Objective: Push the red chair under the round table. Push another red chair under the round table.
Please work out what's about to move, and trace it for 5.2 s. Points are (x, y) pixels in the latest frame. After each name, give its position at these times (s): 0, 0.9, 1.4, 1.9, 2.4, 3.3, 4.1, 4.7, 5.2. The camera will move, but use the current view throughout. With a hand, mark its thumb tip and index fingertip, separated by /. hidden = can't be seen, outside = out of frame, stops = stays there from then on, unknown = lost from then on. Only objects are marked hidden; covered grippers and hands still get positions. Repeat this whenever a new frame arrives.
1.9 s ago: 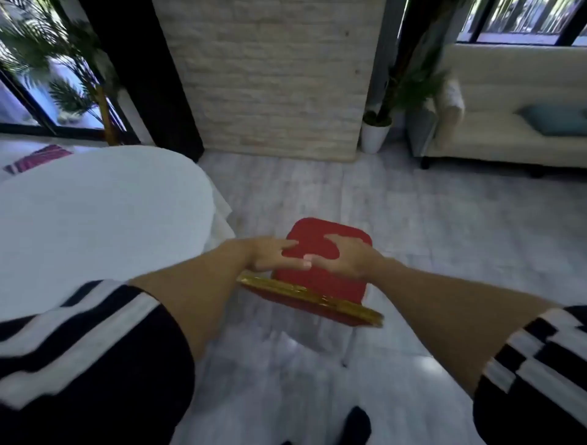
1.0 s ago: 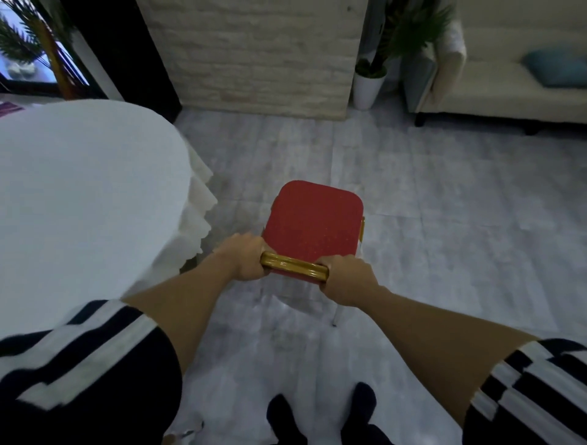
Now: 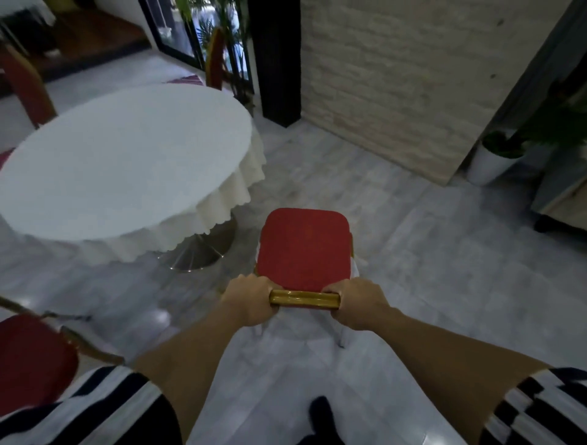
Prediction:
red chair with gold frame: (305, 268) (315, 250) (324, 255) (311, 246) (272, 228) (260, 220) (276, 192) stops
left hand: (279, 300)/(277, 302) (336, 273)/(333, 275) (380, 264)/(374, 270) (367, 252)/(365, 255) (304, 218)/(308, 218) (299, 184)/(267, 187) (332, 40)/(306, 41) (310, 14)/(289, 14) (285, 4)/(269, 5)
right hand: (332, 305)/(321, 299) (378, 251)/(361, 253) (402, 232)/(393, 237) (385, 219)/(373, 225) (326, 192)/(319, 198) (309, 173)/(295, 176) (336, 42)/(327, 44) (321, 13)/(314, 17) (298, 5)/(289, 8)

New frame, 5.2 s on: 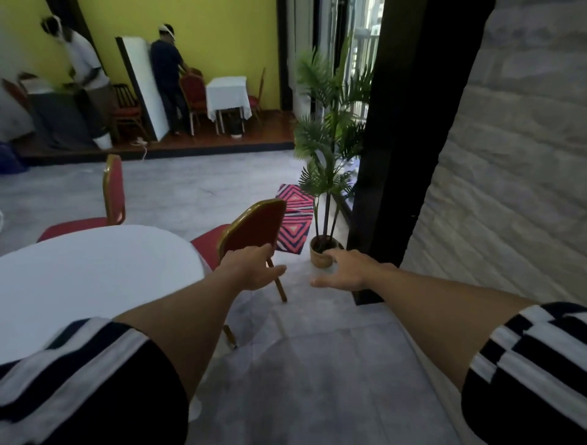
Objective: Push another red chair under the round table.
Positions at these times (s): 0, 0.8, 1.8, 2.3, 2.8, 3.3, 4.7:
red chair with gold frame: (243, 239) (243, 221) (235, 239) (236, 241) (240, 250) (239, 255) (248, 266)
left hand: (286, 264)/(269, 246) (273, 207)/(262, 197) (254, 216)/(255, 217) (258, 211)/(259, 213) (280, 206)/(274, 206) (282, 204)/(273, 207) (284, 192)/(273, 200)
right hand: (305, 280)/(323, 251) (284, 206)/(287, 186) (265, 211)/(258, 212) (266, 210)/(261, 215) (280, 203)/(278, 205) (279, 201)/(274, 207) (276, 190)/(272, 197)

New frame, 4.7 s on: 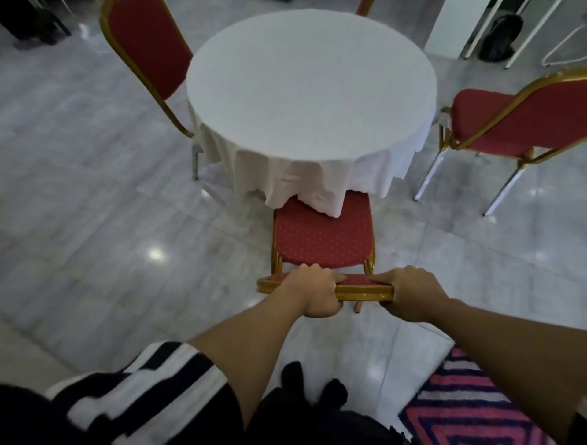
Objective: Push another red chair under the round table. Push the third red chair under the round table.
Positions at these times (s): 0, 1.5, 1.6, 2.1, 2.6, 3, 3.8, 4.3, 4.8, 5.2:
red chair with gold frame: (324, 252) (321, 221) (327, 222) (378, 217) stops
red chair with gold frame: (509, 124) (509, 124) (509, 124) (509, 124) (509, 124) (509, 124) (509, 124) (523, 113) (528, 112) (535, 116)
left hand: (340, 296)/(344, 275) (353, 223)/(336, 219) (363, 206)/(343, 208) (509, 166)/(483, 139) outside outside outside outside outside outside
right hand: (373, 298)/(361, 282) (356, 244)/(359, 230) (365, 242)/(366, 215) (519, 192)/(529, 146) outside outside outside outside outside outside

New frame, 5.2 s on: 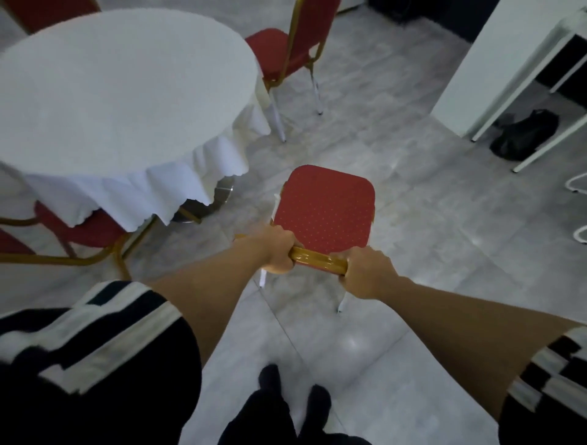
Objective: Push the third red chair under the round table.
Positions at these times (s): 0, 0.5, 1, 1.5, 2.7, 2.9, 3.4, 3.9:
red chair with gold frame: (321, 228) (301, 230) (318, 222) (326, 208) (279, 145) (276, 136) (282, 129) (299, 111)
left hand: (288, 259)/(298, 262) (303, 274)/(310, 271) (356, 259)/(356, 255) (379, 231)/(378, 226) (308, 144)/(305, 147) (298, 141)/(300, 136) (292, 147)/(300, 141) (313, 86)/(289, 115)
right hand: (335, 273)/(324, 257) (355, 265)/(347, 258) (395, 230)/(366, 236) (404, 197)/(380, 208) (322, 115)/(308, 129) (315, 109)/(302, 125) (314, 115)/(302, 128) (326, 109)/(300, 102)

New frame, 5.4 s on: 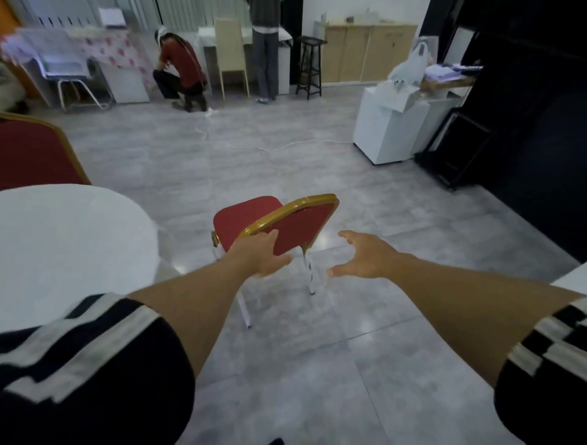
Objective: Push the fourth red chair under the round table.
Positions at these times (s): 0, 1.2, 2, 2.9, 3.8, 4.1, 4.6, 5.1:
red chair with gold frame: (271, 228) (265, 229) (267, 230) (264, 230) (268, 232) (270, 233) (244, 241) (216, 255)
left hand: (293, 253)/(276, 227) (277, 227)/(276, 226) (277, 225)/(282, 226) (308, 211)/(307, 209) (327, 187)/(319, 188) (331, 186)/(326, 187) (297, 187)/(298, 185) (257, 195)/(256, 194)
right hand: (325, 274)/(339, 232) (306, 216)/(294, 204) (308, 210)/(297, 217) (321, 186)/(325, 188) (317, 165)/(318, 175) (319, 168)/(320, 173) (286, 170)/(284, 178) (244, 179)/(242, 189)

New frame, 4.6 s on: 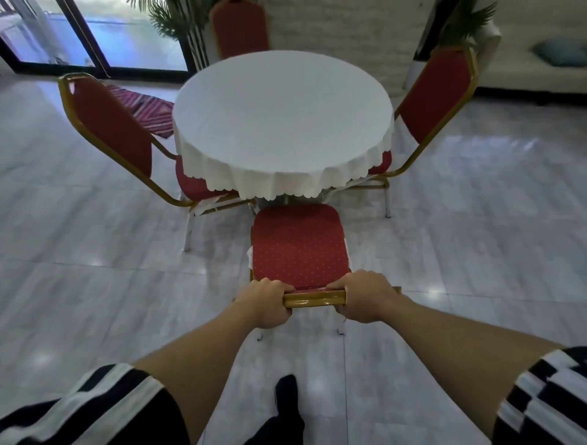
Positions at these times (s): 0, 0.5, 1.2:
red chair with gold frame: (300, 263) (290, 213) (303, 208)
left hand: (289, 306)/(293, 309) (284, 239)/(293, 241) (285, 242)/(298, 233)
right hand: (334, 299)/(322, 296) (326, 231)/(311, 229) (326, 231)/(322, 231)

